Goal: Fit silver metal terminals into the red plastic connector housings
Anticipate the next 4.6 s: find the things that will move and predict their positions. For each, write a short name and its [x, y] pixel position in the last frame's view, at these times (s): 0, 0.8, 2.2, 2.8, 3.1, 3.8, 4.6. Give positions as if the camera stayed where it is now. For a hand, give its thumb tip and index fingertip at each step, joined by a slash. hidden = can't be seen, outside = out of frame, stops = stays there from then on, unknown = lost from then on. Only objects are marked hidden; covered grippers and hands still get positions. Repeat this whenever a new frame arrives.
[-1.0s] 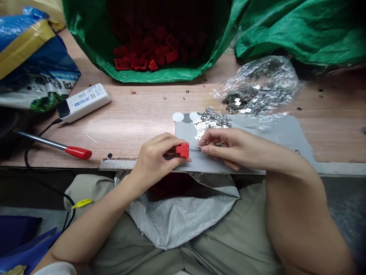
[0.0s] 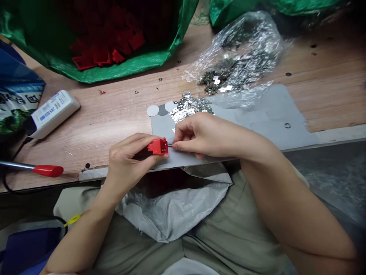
yellow-handled metal tool: [171, 144] [171, 145] [140, 112] [110, 40] [115, 54] [211, 76] [217, 81]
red connector housing: [159, 147] [159, 146] [109, 136] hidden hidden hidden hidden
red connector housing: hidden hidden hidden hidden [94, 70] [153, 134] [154, 137]
left hand: [167, 152]/[165, 142] [167, 152]/[166, 143] [87, 125]/[123, 143] [177, 185]/[178, 170] [97, 112]/[110, 98] [160, 141]/[157, 131] [161, 142]/[157, 131]
right hand: [179, 146]/[180, 151] [181, 145]/[182, 151] [143, 118]/[140, 108] [95, 41]/[108, 50] [88, 73]/[116, 77] [210, 86]/[211, 91] [210, 86]/[207, 88]

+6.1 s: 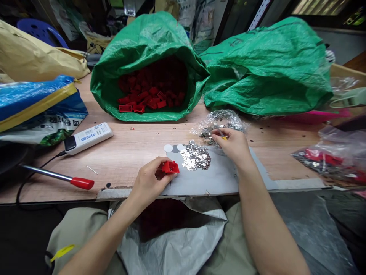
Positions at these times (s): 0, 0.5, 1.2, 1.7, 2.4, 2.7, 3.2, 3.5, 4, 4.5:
yellow-handled metal tool: [222, 135] [193, 146] [193, 149] [198, 145] [198, 144] [189, 149] [184, 155] [178, 156] [184, 156] [181, 157]
red connector housing: [170, 167] [168, 163] [162, 162] [138, 147] [168, 160] [163, 158] [165, 162] [165, 163] [168, 164] [168, 163]
left hand: [175, 173]/[172, 164] [173, 169]/[167, 160] [163, 165]/[162, 156] [141, 153]/[142, 141] [167, 163]/[167, 153] [167, 163]/[164, 156] [166, 167]/[166, 159] [166, 168]/[166, 159] [167, 169]/[170, 159] [172, 173]/[166, 163]
right hand: [211, 135]/[210, 133] [179, 149]/[180, 145] [177, 149]/[179, 145] [183, 144]/[185, 141] [183, 143]/[185, 139] [175, 149]/[178, 146] [172, 154]/[172, 153] [170, 160]/[170, 158] [173, 159]/[180, 166] [177, 161]/[181, 166]

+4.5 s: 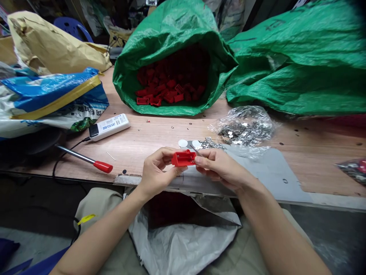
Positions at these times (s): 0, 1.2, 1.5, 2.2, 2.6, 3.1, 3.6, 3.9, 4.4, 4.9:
yellow-handled metal tool: [197, 154] [205, 163] [206, 161] [206, 161] [206, 161] [203, 161] [199, 170] [198, 170] [198, 171] [202, 169]
red connector housing: [184, 158] [185, 169] stops
left hand: [187, 168]/[181, 157] [184, 175]/[188, 164] [183, 176]/[192, 166] [185, 174]/[191, 166] stops
right hand: [194, 156]/[196, 163] [195, 167]/[196, 171] [194, 168]/[195, 163] [194, 167]/[200, 164] [194, 166]/[201, 165] [193, 165]/[197, 163] [204, 173]/[199, 174] [201, 172]/[196, 173] [201, 173]/[192, 172] [196, 172]/[197, 177]

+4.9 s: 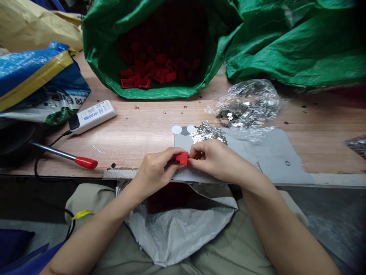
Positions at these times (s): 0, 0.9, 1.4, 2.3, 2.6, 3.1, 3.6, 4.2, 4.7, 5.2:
yellow-handled metal tool: [197, 157] [191, 160] [191, 160] [192, 159] [191, 159] [200, 161] [195, 156] [172, 146] [181, 114] [148, 79]
red connector housing: [182, 158] [182, 159] [182, 159] [181, 158] [182, 159] [183, 160] [181, 155] [162, 146] [150, 152] hidden
left hand: [179, 162]/[185, 154] [178, 163]/[184, 155] [181, 164]/[184, 154] [179, 163]/[183, 154] [179, 163]/[184, 155] [180, 164]/[184, 155] [181, 161]/[179, 145] [159, 141]/[163, 150] [147, 153]/[146, 156] unknown
right hand: [191, 160]/[193, 165] [196, 161]/[190, 165] [195, 161]/[192, 166] [193, 160]/[191, 166] [193, 160]/[191, 165] [195, 161]/[192, 166] [196, 156]/[192, 159] [177, 153]/[164, 139] [177, 122]/[175, 112] [143, 82]/[146, 83]

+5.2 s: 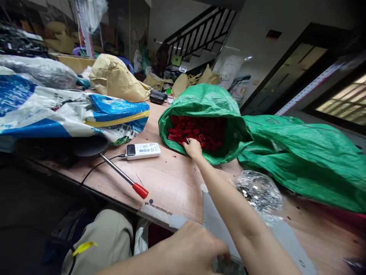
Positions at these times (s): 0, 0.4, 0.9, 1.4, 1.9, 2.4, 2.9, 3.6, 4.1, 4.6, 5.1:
yellow-handled metal tool: [188, 141] [208, 185] [248, 196] [247, 203] [230, 211] [224, 209] [231, 211] [252, 208] [227, 212] [231, 217] [221, 215]
red connector housing: hidden [196, 184] [211, 210] [212, 206] [210, 209] [215, 213] [214, 213] [210, 205] [210, 217] stops
right hand: [183, 141]/[185, 143] [198, 182]/[203, 193] [242, 200]/[243, 202] [236, 199]/[230, 201] [219, 204]/[217, 207] [223, 210]/[218, 213] [220, 206]/[220, 216] [237, 201]/[234, 200] [222, 211]/[222, 215] [220, 214]/[220, 222] [213, 215]/[218, 227]

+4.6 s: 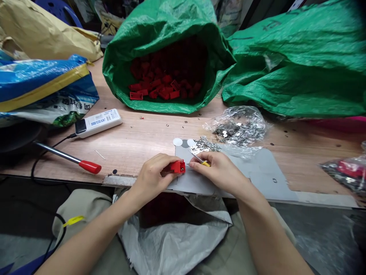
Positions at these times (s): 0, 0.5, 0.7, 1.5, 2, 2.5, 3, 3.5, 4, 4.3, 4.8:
yellow-handled metal tool: [202, 161] [193, 162] [193, 163] [189, 168] [188, 168] [188, 169] [199, 157] [174, 156] [184, 139] [177, 97] [179, 114]
red connector housing: [178, 167] [178, 168] [177, 168] [180, 166] [180, 166] [180, 167] [172, 155] [164, 155] [151, 152] [175, 198] hidden
left hand: [177, 171]/[183, 163] [175, 170]/[184, 164] [176, 170]/[184, 163] [180, 171]/[184, 162] [179, 171]/[184, 162] [180, 171]/[185, 163] [178, 162]/[170, 149] [163, 151]/[167, 158] [153, 155]/[158, 164] [176, 216]/[178, 208] [172, 162]/[170, 144]
right hand: [189, 162]/[192, 168] [184, 164]/[190, 173] [184, 163]/[190, 171] [193, 170]/[189, 172] [192, 169]/[191, 173] [192, 170]/[192, 175] [196, 160]/[191, 157] [180, 163]/[166, 152] [179, 134]/[177, 128] [174, 103]/[175, 92] [168, 115]/[171, 118]

